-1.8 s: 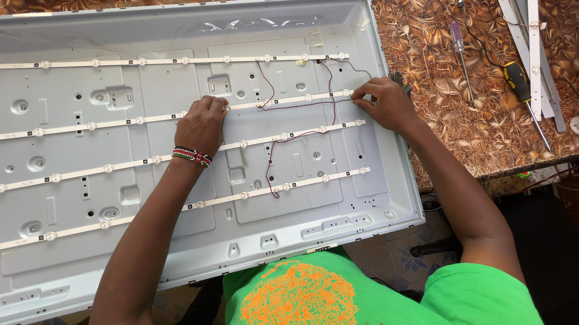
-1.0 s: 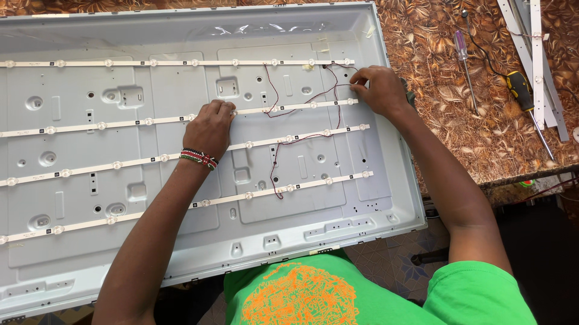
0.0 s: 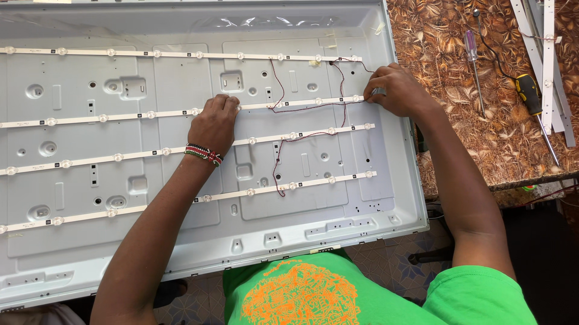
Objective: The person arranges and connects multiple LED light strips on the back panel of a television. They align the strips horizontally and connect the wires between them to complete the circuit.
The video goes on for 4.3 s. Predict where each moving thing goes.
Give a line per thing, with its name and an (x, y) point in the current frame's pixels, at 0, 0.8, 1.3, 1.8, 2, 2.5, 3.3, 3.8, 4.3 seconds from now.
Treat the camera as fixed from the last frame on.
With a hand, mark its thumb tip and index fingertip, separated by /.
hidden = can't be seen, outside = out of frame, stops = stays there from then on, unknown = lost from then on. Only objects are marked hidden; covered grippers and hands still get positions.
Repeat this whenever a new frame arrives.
thin red and black wire: (338, 103) (329, 96) (308, 80) (288, 34) (294, 33) (289, 36) stops
left hand: (234, 112)/(234, 104) (234, 112)/(235, 102) (229, 115)/(237, 102) (230, 120)/(239, 104) (230, 120)/(239, 104) (229, 120)/(238, 103) (226, 119)/(236, 103) stops
right hand: (369, 101)/(367, 98) (360, 118)/(359, 105) (322, 98)/(315, 79) (282, 122)/(283, 113) (280, 116)/(284, 113) (267, 110)/(268, 93) (342, 57)/(341, 55) (342, 51)/(337, 43) (341, 51)/(331, 47)

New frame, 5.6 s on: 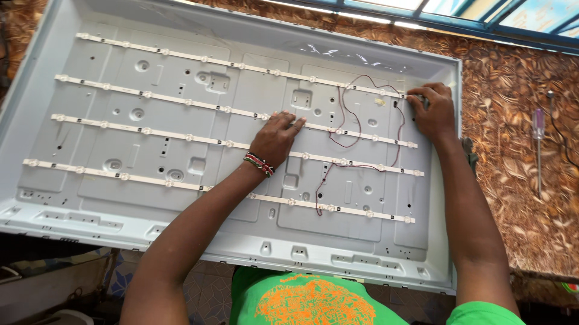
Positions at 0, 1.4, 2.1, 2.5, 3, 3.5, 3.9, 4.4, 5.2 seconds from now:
left hand: (293, 132)/(304, 119) (224, 81)/(197, 57) (244, 88)/(217, 58) (327, 160)/(329, 126) stops
right hand: (408, 96)/(409, 91) (410, 97)/(409, 93) (416, 99)/(414, 95) (407, 101)/(406, 92) (380, 84)/(379, 79) (397, 94)/(399, 90) (400, 97)/(399, 94) (400, 107)/(398, 101) (401, 99)/(400, 94)

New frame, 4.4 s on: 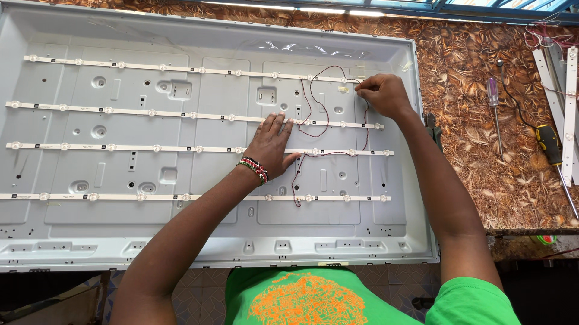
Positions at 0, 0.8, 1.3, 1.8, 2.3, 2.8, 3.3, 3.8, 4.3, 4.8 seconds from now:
thin red and black wire: (329, 66) (320, 67) (323, 68) (323, 68) (323, 68) (323, 68) (323, 68) (332, 65) (333, 83) (323, 69)
right hand: (360, 93)/(357, 88) (361, 86)/(358, 81) (351, 79)/(354, 74) (361, 87)/(362, 87) (355, 90)/(353, 83) (363, 86)/(363, 81) (358, 84)/(358, 81) (364, 85)/(357, 81) (366, 94)/(363, 84) (339, 114)/(311, 107)

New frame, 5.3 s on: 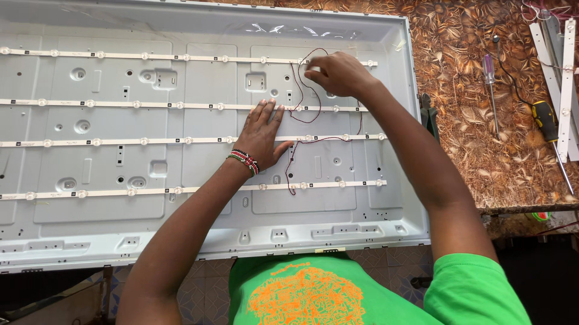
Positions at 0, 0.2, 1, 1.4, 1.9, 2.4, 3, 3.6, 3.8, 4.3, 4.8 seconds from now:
thin red and black wire: (311, 51) (308, 55) (353, 104) (360, 105) (358, 117) (357, 113) (356, 108) (357, 94) (359, 93) (353, 100) (354, 103)
left hand: (293, 143)/(282, 107) (293, 143)/(281, 108) (291, 143)/(282, 107) (282, 123)/(283, 106) (271, 111)/(276, 107) (273, 113)/(277, 108) (275, 114)/(277, 107) (276, 117)/(279, 110) (274, 119)/(279, 113) (272, 114)/(281, 108) (271, 113)/(280, 106)
right hand: (307, 72)/(308, 72) (318, 75)/(313, 64) (372, 114)/(374, 105) (380, 113)/(379, 113) (375, 123)/(369, 114) (384, 119)/(380, 117) (387, 110)/(385, 105) (381, 87)/(379, 81) (377, 90)/(376, 77) (354, 99)/(347, 100) (357, 101)/(349, 100)

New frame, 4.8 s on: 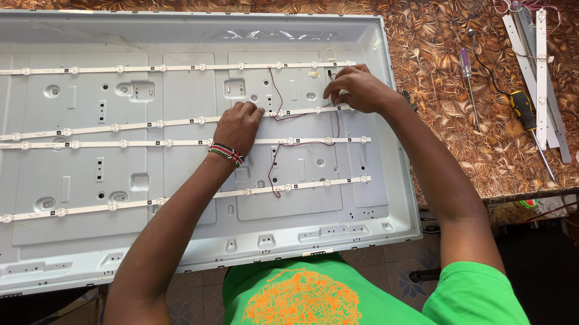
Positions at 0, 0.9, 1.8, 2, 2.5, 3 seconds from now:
white LED strip: (165, 124) (167, 126) (164, 127) (175, 122) (177, 122) (178, 117)
white LED strip: (168, 143) (171, 149) (178, 151) stops
left hand: (252, 119)/(261, 111) (76, 172)/(79, 150) (50, 144)/(41, 133) (36, 148)/(54, 143) (38, 136)/(51, 129) (51, 138)/(54, 127)
right hand: (336, 101)/(329, 101) (362, 142)/(354, 137) (352, 114)/(346, 106) stops

